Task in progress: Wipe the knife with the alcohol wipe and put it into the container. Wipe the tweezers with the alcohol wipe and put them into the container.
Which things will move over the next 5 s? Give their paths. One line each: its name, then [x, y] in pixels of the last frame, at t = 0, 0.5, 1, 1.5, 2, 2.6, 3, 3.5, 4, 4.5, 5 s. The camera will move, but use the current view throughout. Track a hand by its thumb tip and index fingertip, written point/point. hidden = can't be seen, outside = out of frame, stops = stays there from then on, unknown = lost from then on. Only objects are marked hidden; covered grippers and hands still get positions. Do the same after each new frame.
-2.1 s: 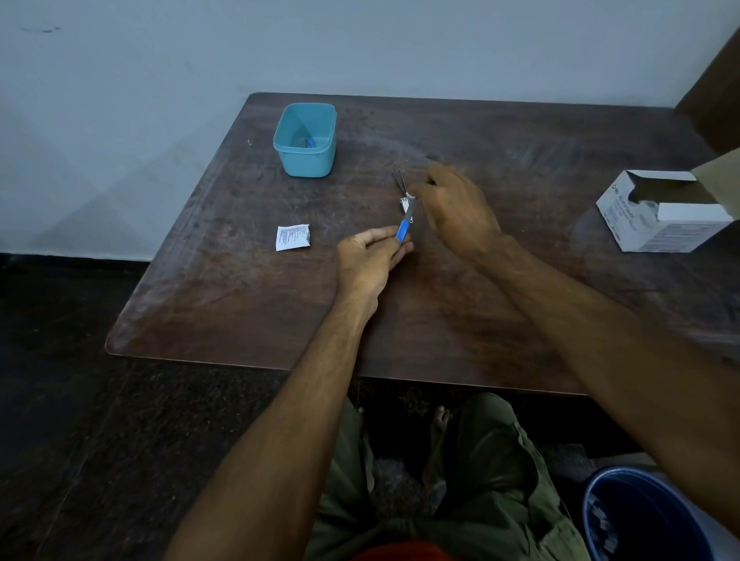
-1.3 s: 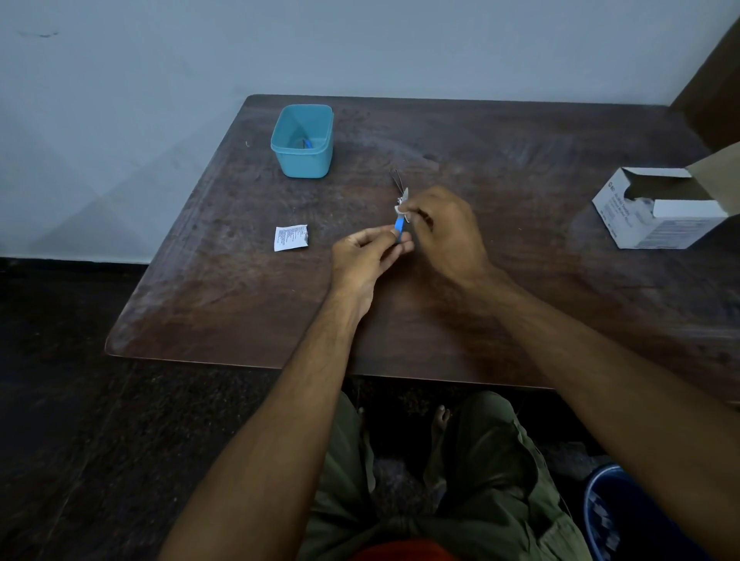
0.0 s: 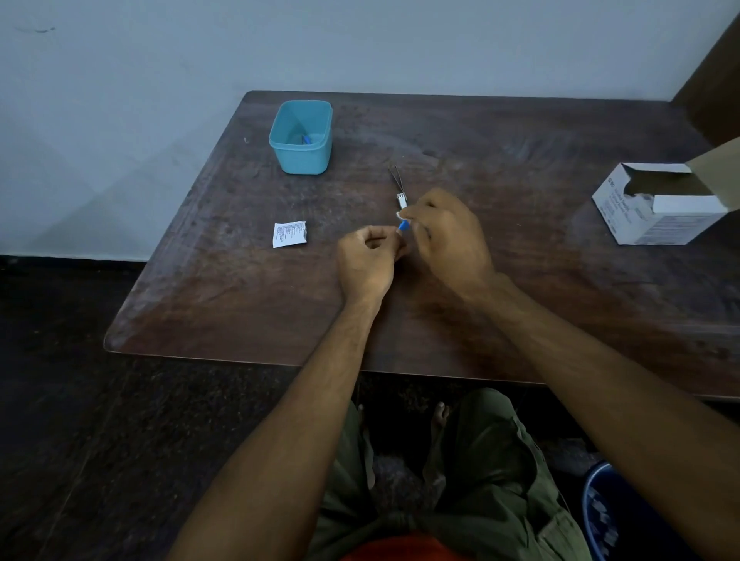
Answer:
small blue-handled knife: [404, 224] [401, 221] [407, 215] [398, 210] [385, 201] [312, 127] [294, 118] [301, 138] stops
white alcohol wipe: [400, 214] [405, 202] [428, 192] [406, 212] [392, 201] [366, 158] [357, 155] [357, 170] [359, 173] [394, 158] [432, 193]
left hand: [401, 233]/[400, 237] [394, 230]/[395, 232] [390, 229]/[393, 228] [393, 232]/[404, 232] [380, 218]/[388, 227] [313, 139]/[317, 163] [287, 124]/[275, 130] [286, 134]/[271, 125] [292, 135]/[274, 124] [335, 135]/[336, 146] [392, 193]/[391, 201]
right hand: [416, 223]/[407, 216] [425, 208]/[412, 202] [435, 189]/[426, 185] [408, 216]/[404, 213] [394, 205]/[390, 198] [372, 154]/[369, 151] [363, 151]/[360, 147] [358, 164]/[359, 162] [363, 166]/[362, 164] [400, 156]/[400, 153] [435, 190]/[436, 186]

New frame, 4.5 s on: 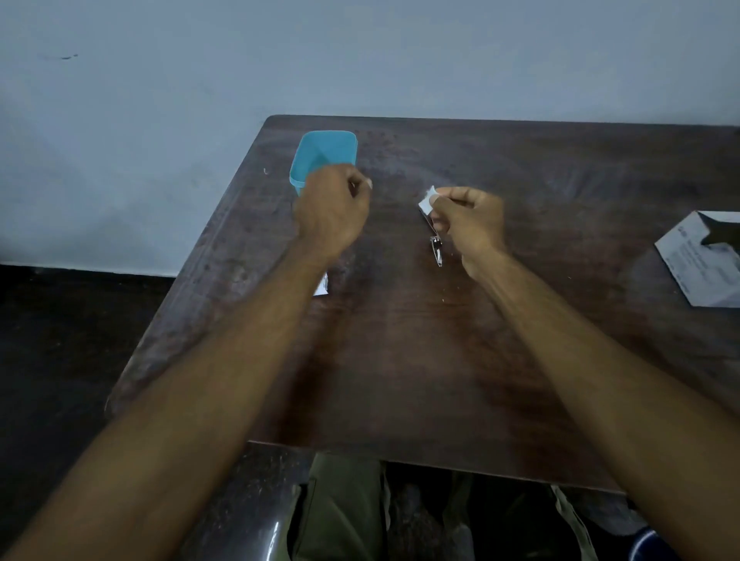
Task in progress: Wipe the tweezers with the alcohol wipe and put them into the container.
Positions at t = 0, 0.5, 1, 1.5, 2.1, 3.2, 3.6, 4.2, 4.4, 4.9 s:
white alcohol wipe: [428, 201] [470, 242] [474, 246] [478, 246] [471, 264] [449, 271] [458, 270] [438, 282] [441, 292] [430, 289]
metal tweezers: [429, 223] [429, 223] [433, 213] [436, 202] [456, 272] [451, 278] [457, 283] [445, 276] [452, 276] [439, 270]
left hand: [363, 177]/[363, 187] [424, 238]/[423, 247] [438, 217]/[422, 224] [433, 202]/[433, 220] [446, 289]/[449, 298] [442, 295]/[446, 303] [447, 298]/[452, 306] [437, 311]/[449, 296] [439, 313]/[446, 297] [436, 308]/[443, 293]
right hand: [434, 199]/[435, 196] [474, 238]/[476, 235] [480, 243]/[481, 239] [484, 243]/[485, 238] [481, 265]/[471, 257] [464, 273]/[450, 264] [465, 268]/[456, 263] [448, 287]/[436, 280] [455, 299]/[440, 286] [444, 293]/[435, 283]

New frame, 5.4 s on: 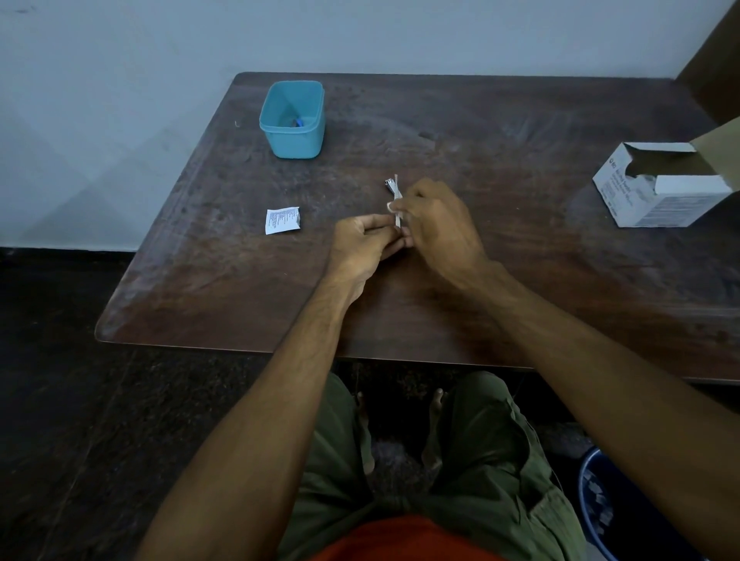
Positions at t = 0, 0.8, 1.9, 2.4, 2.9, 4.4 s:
white alcohol wipe: [391, 207] [402, 189] [396, 214] [402, 203] [407, 181] [409, 182]
right hand: [410, 212]/[397, 207] [415, 191]/[403, 183] [416, 219]/[403, 212] [416, 207]/[411, 201] [422, 187]/[410, 178] [421, 184]/[407, 179]

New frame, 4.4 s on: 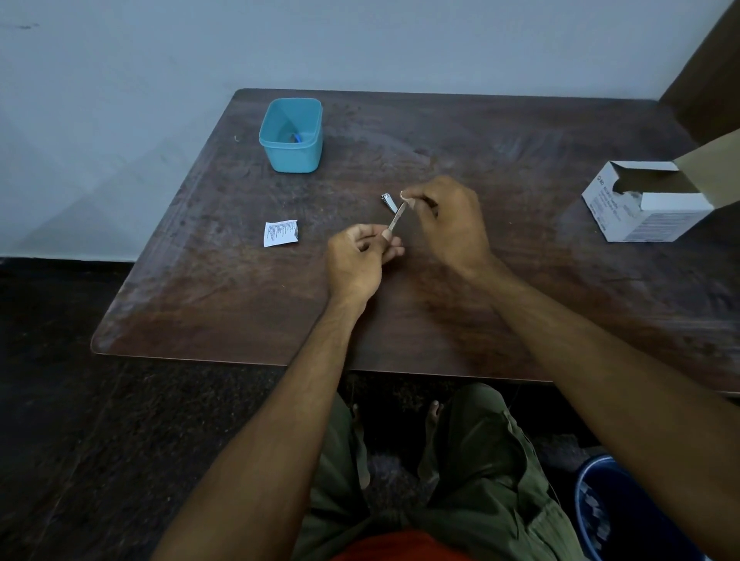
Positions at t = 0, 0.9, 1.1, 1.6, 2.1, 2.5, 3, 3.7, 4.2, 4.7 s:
white alcohol wipe: [406, 198] [391, 210] [402, 190] [396, 209] [392, 212] [391, 212] [391, 209] [401, 190] [381, 213] [388, 204]
metal tweezers: [397, 216] [386, 201] [394, 206] [393, 205] [386, 204] [386, 203] [386, 201] [394, 204] [386, 225] [378, 226]
right hand: [417, 200]/[404, 195] [397, 210]/[388, 211] [410, 192]/[406, 202] [405, 210]/[399, 215] [396, 225]/[391, 230] [394, 226]/[388, 225] [392, 207]/[388, 206] [404, 194]/[400, 191] [392, 223]/[388, 216] [387, 228]/[386, 223]

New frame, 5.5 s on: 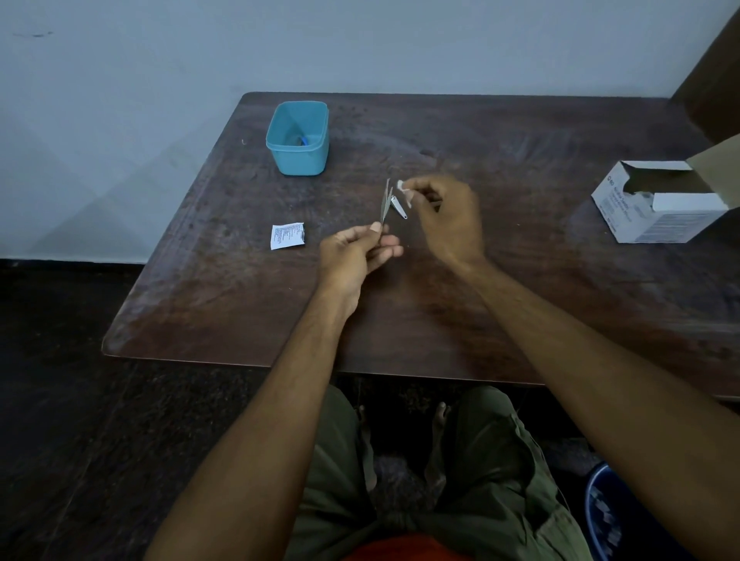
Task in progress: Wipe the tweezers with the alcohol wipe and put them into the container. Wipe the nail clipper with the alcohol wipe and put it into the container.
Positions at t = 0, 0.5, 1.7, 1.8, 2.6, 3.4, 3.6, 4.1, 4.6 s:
white alcohol wipe: [405, 191] [385, 196] [390, 221] [393, 218] [375, 185] [386, 175] [385, 177] [388, 179] [414, 179]
metal tweezers: [385, 202] [387, 209] [395, 210] [388, 210] [330, 152] [303, 129] [309, 138] stops
left hand: [378, 226]/[387, 231] [381, 226]/[390, 233] [394, 234]/[398, 238] [388, 234]/[393, 238] [328, 170]/[332, 182] [294, 136]/[276, 130] [294, 137]/[280, 130] [295, 138]/[279, 129] [381, 151]/[372, 161]
right hand: [412, 191]/[404, 186] [397, 200]/[387, 192] [395, 221]/[389, 217] [397, 217]/[392, 213] [379, 182]/[372, 182] [390, 174]/[385, 172] [389, 175]/[383, 173] [393, 176]/[387, 175] [418, 176]/[413, 171]

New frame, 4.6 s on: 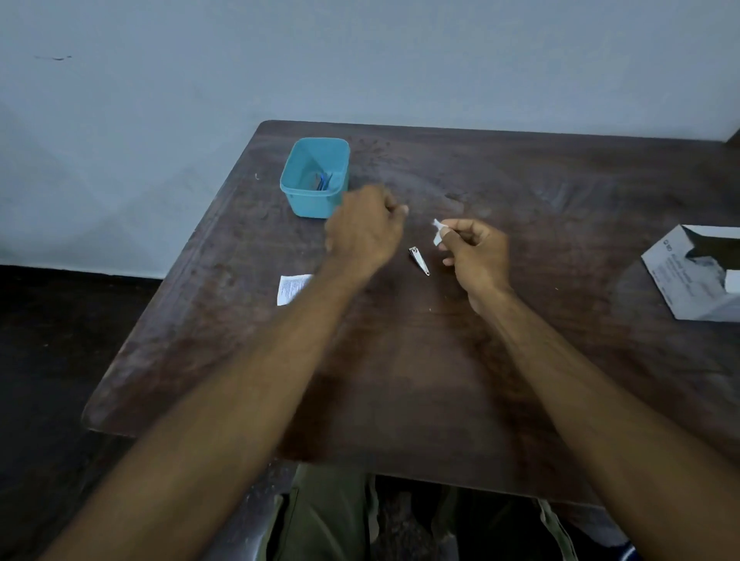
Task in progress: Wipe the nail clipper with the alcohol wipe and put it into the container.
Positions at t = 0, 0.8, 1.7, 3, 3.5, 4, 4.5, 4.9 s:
white alcohol wipe: [439, 232] [451, 258] [431, 264] [430, 258] [426, 256] [431, 287] [431, 301] [432, 302]
silver nail clipper: [419, 260] [431, 261] [429, 276] [431, 278] [431, 278] [427, 271] [435, 278] [428, 277]
left hand: [404, 202]/[394, 211] [424, 257]/[422, 254] [420, 262]/[428, 258] [422, 265]/[426, 263] [420, 264]/[427, 264] [421, 260]/[423, 261] [425, 271]/[429, 256] [417, 266]/[424, 253]
right hand: [445, 229]/[439, 224] [460, 255]/[456, 248] [442, 269]/[431, 264] [440, 260]/[430, 260] [444, 263]/[431, 258] [434, 294]/[429, 286] [434, 298]/[435, 296] [438, 298]/[439, 298]

